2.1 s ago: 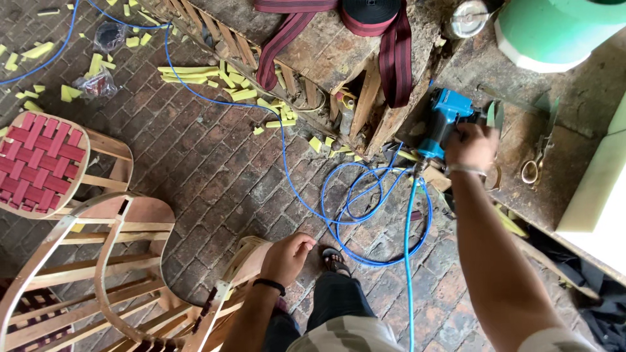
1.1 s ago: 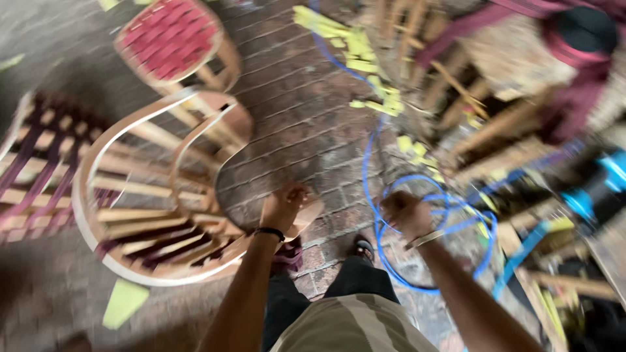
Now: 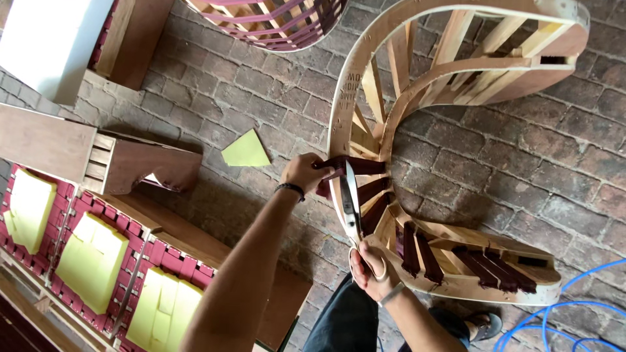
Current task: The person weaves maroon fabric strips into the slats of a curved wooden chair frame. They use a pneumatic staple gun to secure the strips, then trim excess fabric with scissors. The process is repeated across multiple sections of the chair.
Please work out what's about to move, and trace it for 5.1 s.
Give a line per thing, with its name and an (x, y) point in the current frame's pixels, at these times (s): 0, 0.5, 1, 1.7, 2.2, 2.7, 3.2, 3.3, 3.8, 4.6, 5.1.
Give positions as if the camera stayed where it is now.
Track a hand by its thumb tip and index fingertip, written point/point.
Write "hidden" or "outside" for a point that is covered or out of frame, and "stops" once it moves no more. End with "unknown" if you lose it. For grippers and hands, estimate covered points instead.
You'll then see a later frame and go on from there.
large metal scissors: (354, 220) (353, 212) (431, 233) outside outside outside outside outside outside hidden hidden
long maroon webbing strip: (328, 171) (333, 168) (395, 184) outside outside outside outside outside outside (406, 336) (339, 235)
left hand: (332, 171)/(327, 171) (332, 167)/(330, 169) (399, 180)/(399, 169) outside outside outside outside outside outside (389, 277)/(373, 259) (343, 189)/(329, 184)
right hand: (367, 247)/(360, 264) (354, 240)/(358, 256) (430, 267)/(427, 289) outside outside outside outside outside outside outside outside

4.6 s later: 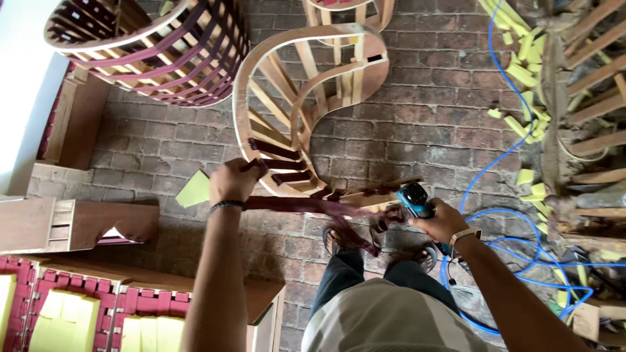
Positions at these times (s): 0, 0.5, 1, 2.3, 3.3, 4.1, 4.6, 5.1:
blue pneumatic staple gun: (419, 205) (398, 213) (394, 208) (436, 189) (437, 153) (387, 112) (340, 146) (325, 175)
long maroon webbing strip: (284, 204) (258, 193) (268, 182) (281, 175) (324, 217) (238, 206) (279, 216) (293, 240)
left hand: (257, 167)/(251, 166) (249, 159)/(241, 161) (264, 158)/(261, 159) (276, 156)/(270, 164) (312, 206)/(308, 210) (223, 192)/(216, 184) (299, 178)/(298, 180) (302, 185)/(303, 186)
right hand: (413, 221)/(425, 212) (389, 229)/(403, 221) (382, 222)/(400, 213) (426, 207)/(439, 194) (433, 166)/(436, 159) (398, 121)/(387, 104) (351, 141)/(337, 138) (334, 169)/(324, 169)

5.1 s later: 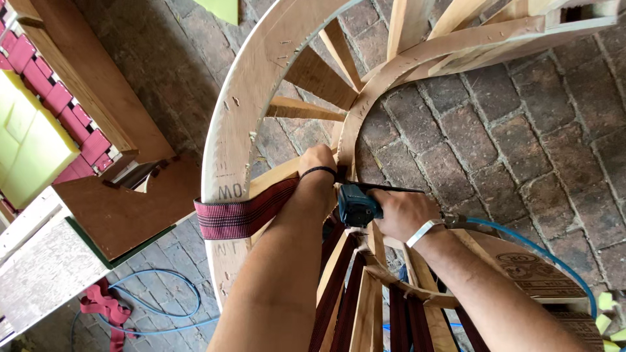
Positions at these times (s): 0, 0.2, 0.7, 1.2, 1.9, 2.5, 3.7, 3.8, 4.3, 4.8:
blue pneumatic staple gun: (362, 205) (358, 203) (358, 197) (357, 190) (354, 196) (382, 257) (318, 241) (320, 253) (308, 308) outside
long maroon webbing strip: (245, 215) (247, 220) (249, 220) (245, 223) (245, 221) (280, 252) (161, 270) (165, 270) (152, 281) outside
curved wooden chair frame: (328, 156) (328, 156) (328, 156) (328, 156) (328, 156) (328, 156) (348, 171) (348, 172) (355, 167) (346, 148)
left hand: (327, 159)/(327, 157) (327, 159)/(327, 157) (329, 160)/(328, 157) (327, 161)/(327, 158) (330, 163)/(327, 159) (281, 217)/(264, 202) (215, 190)/(216, 176) (216, 187)/(217, 174) (214, 184)/(213, 169) (197, 232)/(181, 199)
right hand: (383, 214)/(372, 196) (379, 211)/(368, 193) (379, 209)/(376, 193) (377, 202)/(377, 188) (378, 206)/(374, 191) (387, 284)/(396, 252) (337, 248)/(349, 257) (334, 258)/(346, 260) (302, 335)/(328, 328) outside

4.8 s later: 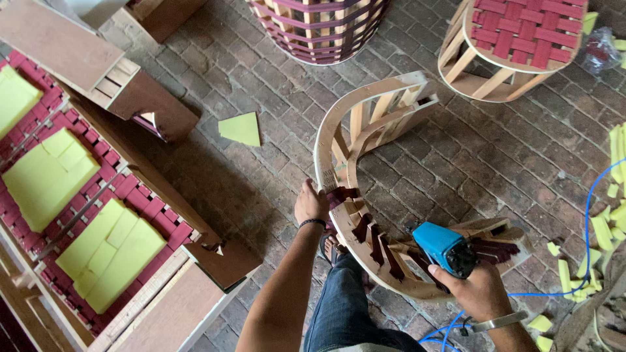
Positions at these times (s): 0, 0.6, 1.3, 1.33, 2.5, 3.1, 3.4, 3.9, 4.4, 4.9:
blue pneumatic staple gun: (445, 249) outside outside outside outside outside outside outside outside outside
long maroon webbing strip: (337, 198) (320, 199) stops
curved wooden chair frame: (352, 186) (498, 261) stops
left hand: (323, 190)/(312, 181) outside outside outside outside outside outside outside outside outside
right hand: (433, 268)/(442, 266) outside outside outside outside outside outside outside outside outside

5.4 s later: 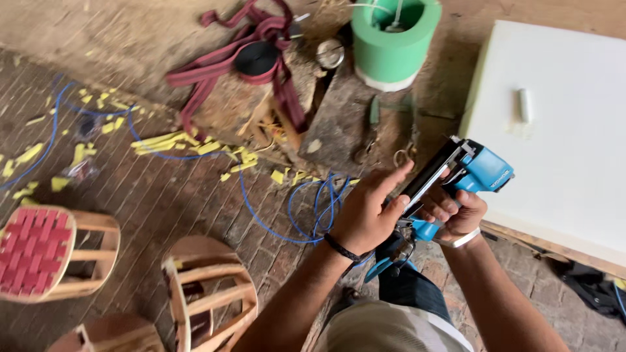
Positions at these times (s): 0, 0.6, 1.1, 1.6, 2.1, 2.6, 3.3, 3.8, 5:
blue pneumatic staple gun: (458, 184) (315, 236) (231, 331) outside (155, 315) (159, 336) outside outside outside
curved wooden chair frame: (186, 308) (186, 308) (186, 308) (186, 308) outside outside outside (184, 340) (178, 319)
left hand: (398, 199)/(404, 171) (253, 324)/(270, 307) outside outside outside outside outside outside (121, 326)/(110, 314)
right hand: (464, 193)/(444, 177) (332, 240)/(312, 236) (262, 293)/(246, 307) outside (168, 331)/(170, 317) (174, 342)/(163, 332) outside outside outside

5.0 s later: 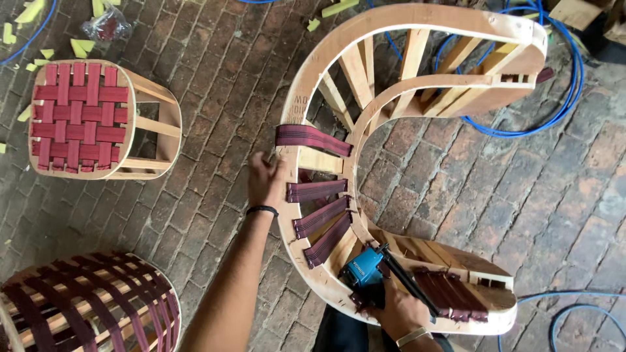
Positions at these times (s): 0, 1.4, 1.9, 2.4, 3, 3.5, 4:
blue pneumatic staple gun: (372, 274) (333, 265) (336, 260) (358, 227) (363, 190) (341, 164) (331, 140)
long maroon webbing strip: (305, 137) hidden (265, 112) (300, 115) (271, 79) (282, 119) (285, 138)
curved wooden chair frame: (342, 166) (339, 148) stops
right hand: (362, 316)/(387, 278) (322, 296)/(351, 285) (333, 285)/(354, 273) (353, 245)/(372, 237) (359, 209)/(375, 206) (352, 182)/(352, 158) (348, 146)/(340, 129)

